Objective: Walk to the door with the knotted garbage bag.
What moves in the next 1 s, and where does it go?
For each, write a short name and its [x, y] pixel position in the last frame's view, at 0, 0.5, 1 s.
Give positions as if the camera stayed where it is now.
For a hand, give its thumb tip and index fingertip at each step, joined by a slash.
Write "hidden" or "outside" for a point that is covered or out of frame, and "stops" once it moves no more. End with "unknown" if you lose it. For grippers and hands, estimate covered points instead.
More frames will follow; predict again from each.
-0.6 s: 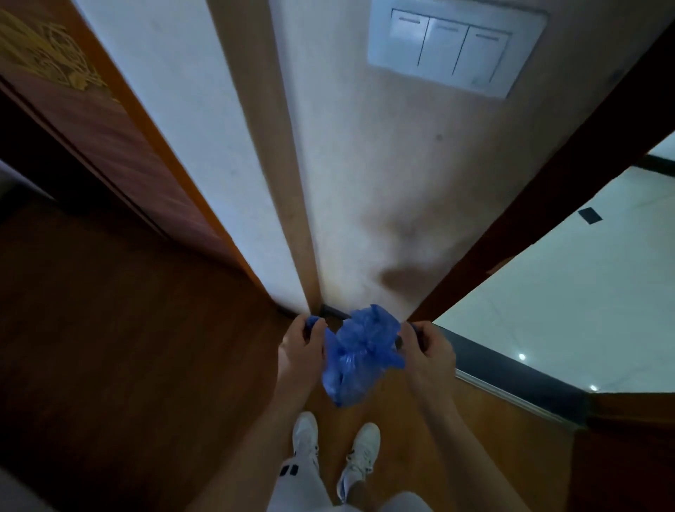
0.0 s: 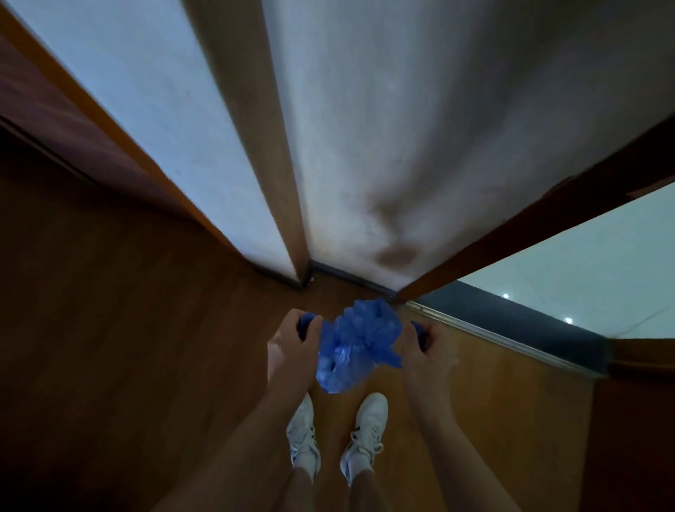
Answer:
knotted blue garbage bag: [356, 344] [363, 309] [359, 310]
left hand: [316, 322]/[317, 329] [350, 304]/[350, 307] [345, 313]/[339, 278]
right hand: [407, 326]/[403, 337] [383, 301]/[381, 306] [383, 316]/[393, 293]

